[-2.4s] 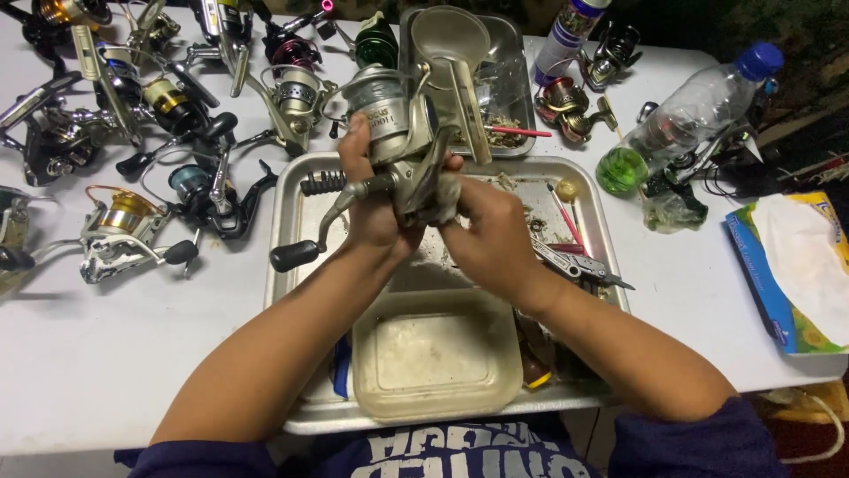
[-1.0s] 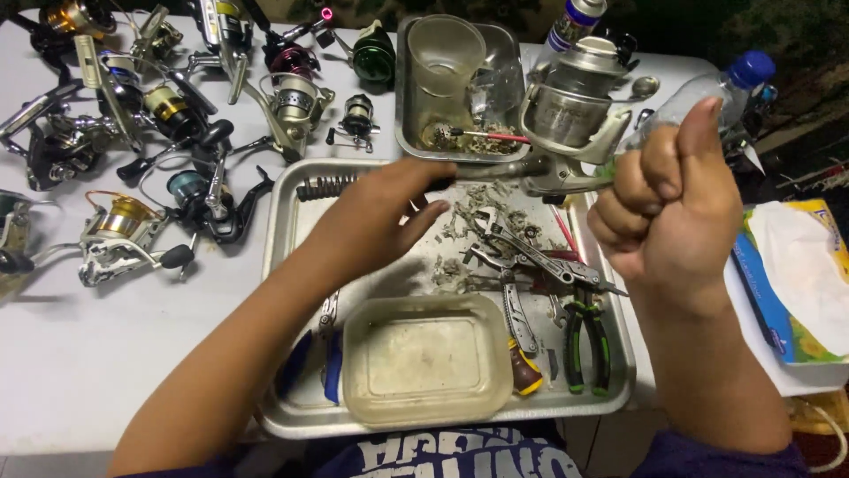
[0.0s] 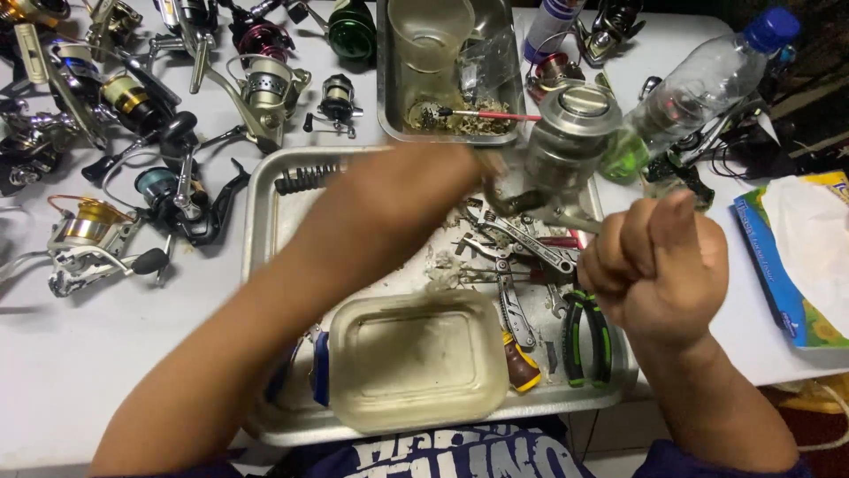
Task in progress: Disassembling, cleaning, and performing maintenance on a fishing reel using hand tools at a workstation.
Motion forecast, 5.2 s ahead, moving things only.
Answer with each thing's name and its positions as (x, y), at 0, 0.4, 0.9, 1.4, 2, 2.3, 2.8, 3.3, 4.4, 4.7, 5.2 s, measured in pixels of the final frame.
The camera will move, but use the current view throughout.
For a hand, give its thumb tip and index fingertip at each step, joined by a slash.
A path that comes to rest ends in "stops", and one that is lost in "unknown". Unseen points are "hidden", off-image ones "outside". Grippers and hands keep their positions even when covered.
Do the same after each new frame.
silver spinning reel with black handle knob: (564, 157) (581, 150) (716, 98) (729, 94) (558, 129) (567, 125) (564, 128) (580, 144) (605, 143) (639, 124) (655, 130)
left hand: (451, 182)/(485, 169) (486, 166)/(487, 157) (352, 273)/(374, 253) (329, 278)/(345, 260) (439, 248)/(433, 155) (470, 296)/(468, 270) (463, 293)/(472, 243) (417, 273)/(449, 241) (479, 286)/(493, 263) (456, 283)/(465, 271) (386, 267)/(387, 242)
right hand: (688, 198)/(646, 268) (709, 201)/(658, 273) (826, 230)/(802, 268) (846, 246)/(817, 268) (673, 187)/(630, 253) (674, 170)/(627, 241) (663, 173)/(622, 241) (738, 199)/(669, 271) (720, 235)/(655, 297) (808, 250)/(716, 303) (806, 245)/(710, 300)

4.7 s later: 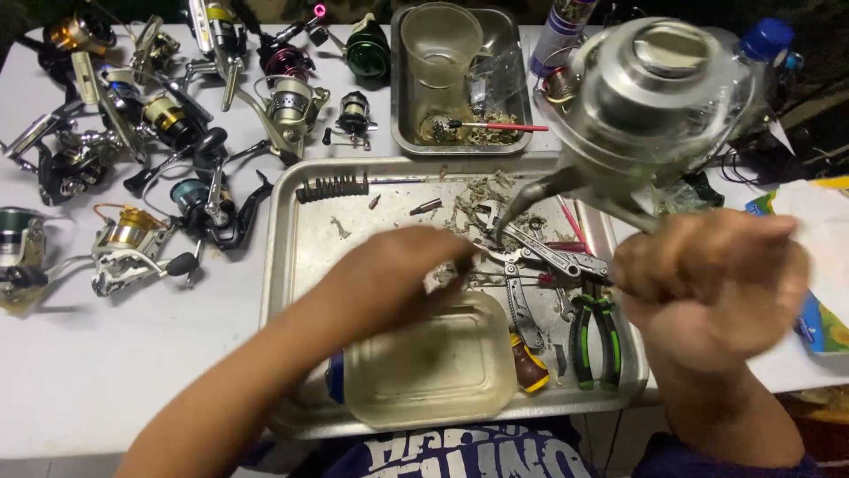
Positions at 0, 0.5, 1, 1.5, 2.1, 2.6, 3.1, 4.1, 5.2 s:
silver spinning reel with black handle knob: (630, 126) (643, 130) (725, 103) (718, 111) (650, 137) (614, 140) (590, 150) (552, 167) (541, 176)
left hand: (465, 279)/(473, 268) (399, 265)/(400, 243) (338, 233)/(344, 222) (338, 222)/(348, 212) (345, 225)/(352, 217) (377, 252)/(383, 227) (430, 266)/(435, 181) (424, 195)/(422, 178) (460, 324)/(455, 303)
right hand: (791, 238)/(708, 291) (783, 230)/(702, 288) outside/(788, 284) outside/(780, 287) (814, 232)/(725, 291) (747, 224)/(684, 286) (705, 225)/(658, 285) (661, 221)/(631, 284) (629, 184)/(617, 253)

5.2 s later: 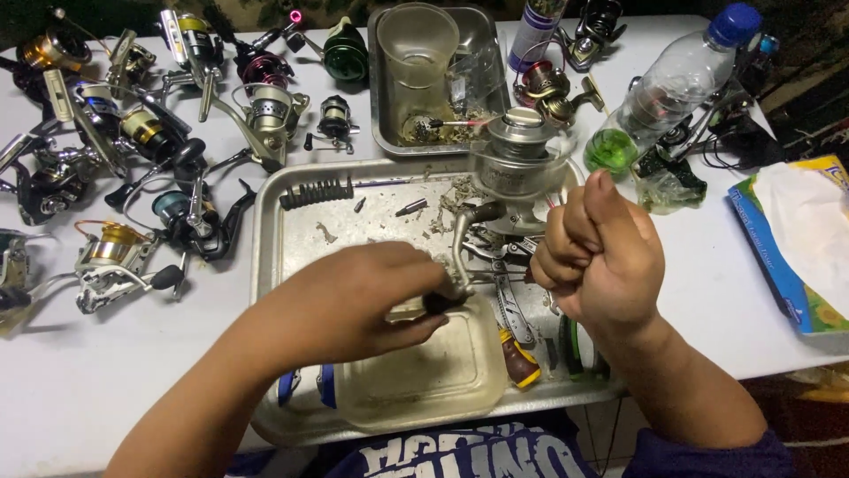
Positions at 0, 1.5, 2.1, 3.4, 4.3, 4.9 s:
silver spinning reel with black handle knob: (515, 173) (489, 168) (483, 178) (439, 181) (411, 181) (408, 177)
left hand: (443, 325)/(437, 304) (282, 137)/(297, 140) (306, 144)/(323, 151) (456, 205)/(482, 178) (422, 194)/(458, 191) (430, 192)/(427, 194)
right hand: (600, 176)/(594, 245) (583, 174)/(580, 249) (584, 182)/(582, 254) (567, 151)/(557, 211) (461, 231)/(466, 223) (460, 223)/(467, 208)

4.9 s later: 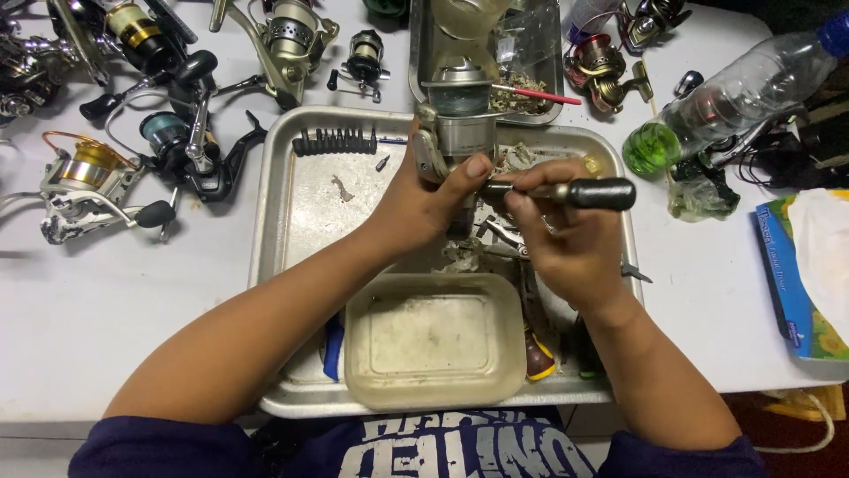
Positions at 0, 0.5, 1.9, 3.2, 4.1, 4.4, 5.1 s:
silver spinning reel with black handle knob: (462, 139) (505, 136) (483, 119) (471, 131) (295, 80) (288, 85) (291, 94)
silver adjustable wrench: (535, 227) (535, 227) (535, 227) (535, 227) (535, 227) (533, 221) (621, 252)
left hand: (491, 162)/(477, 162) (508, 204)/(471, 103) (500, 231)/(450, 83) (464, 169)/(433, 100) (282, 80)/(314, 74) (269, 81)/(317, 84) (260, 92)/(315, 91)
right hand: (509, 201)/(521, 186) (561, 159)/(568, 155) (539, 174)/(543, 170) (493, 216)/(501, 179) (501, 276)/(489, 268) (534, 231)/(528, 209) (613, 243)/(617, 223)

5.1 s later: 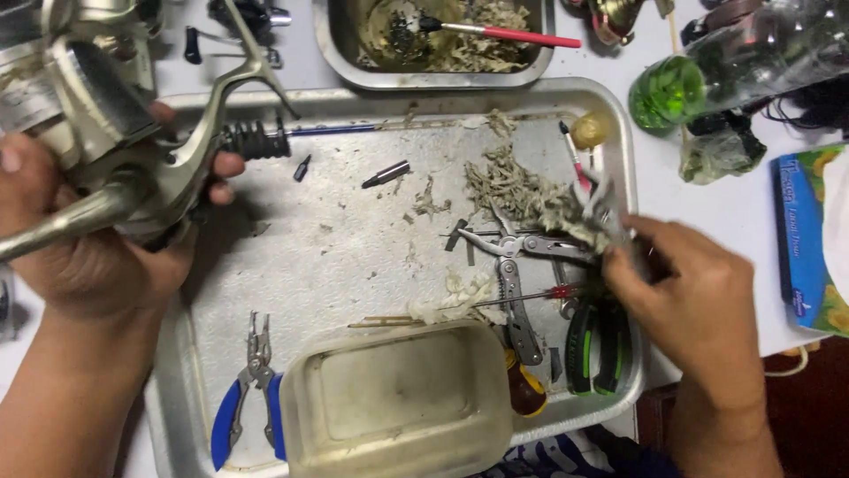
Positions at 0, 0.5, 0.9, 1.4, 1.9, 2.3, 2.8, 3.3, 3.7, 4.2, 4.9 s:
silver spinning reel with black handle knob: (93, 126) (102, 125) (93, 119) (89, 118) (74, 121) (36, 119) (66, 118) (73, 131) (102, 146) (124, 176) (102, 148)
silver adjustable wrench: (621, 239) (584, 322) (576, 340) stops
clump of dirty tissue scraps: (517, 189) (517, 189) (517, 189) (636, 189) (608, 245) (528, 239) (504, 248) stops
left hand: (17, 145)/(143, 104) (27, 146)/(144, 108) (5, 142)/(148, 102) (0, 142)/(142, 100) outside/(126, 101) outside/(105, 88) (11, 137)/(119, 87) outside/(114, 101) outside/(115, 94) (15, 150)/(120, 114) (105, 195)/(65, 61)
right hand: (617, 250)/(623, 222) (571, 329)/(589, 310) (568, 293)/(585, 282) (675, 174)/(670, 156) (638, 224)/(621, 206) (466, 154)/(476, 118) (530, 153)/(505, 112) (456, 209)/(430, 205) (446, 320)/(416, 321) (436, 282)/(411, 274) (345, 359)/(316, 358)

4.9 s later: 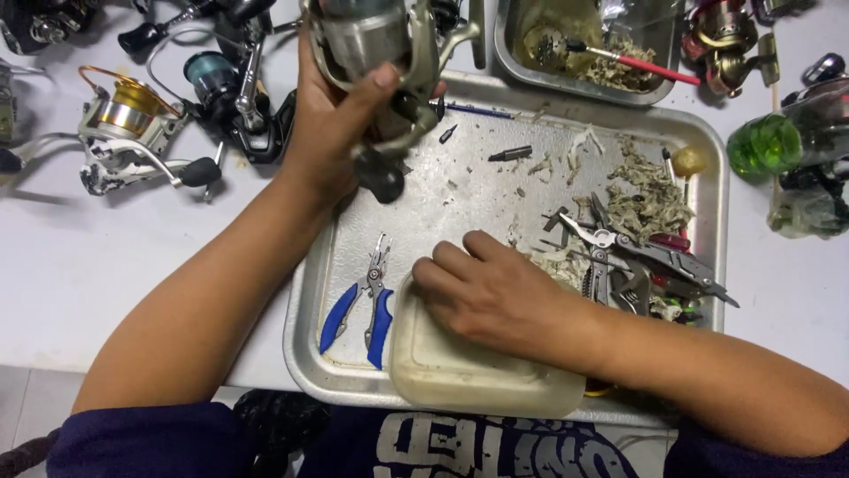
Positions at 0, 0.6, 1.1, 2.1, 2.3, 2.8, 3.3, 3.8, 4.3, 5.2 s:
silver spinning reel with black handle knob: (374, 60) (422, 101) (445, 123) (449, 116) (499, 110) (550, 101) (535, 103) (543, 120) stops
left hand: (392, 77)/(359, 8) (446, 162)/(381, 37) (465, 184)/(430, 89) (458, 169)/(426, 92) (508, 171)/(472, 83) (557, 163)/(537, 84) (535, 166)/(533, 73) (532, 174)/(544, 78) (532, 175)/(550, 78) (537, 177)/(531, 73)
right hand: (449, 289)/(426, 282) (513, 143)/(510, 125) (509, 92)/(495, 70) (510, 98)/(511, 72) (579, 83)/(568, 61) (633, 84)/(628, 62) (617, 92)/(624, 99) (627, 86)/(634, 75) (637, 115)/(628, 109) (633, 110)/(633, 90)

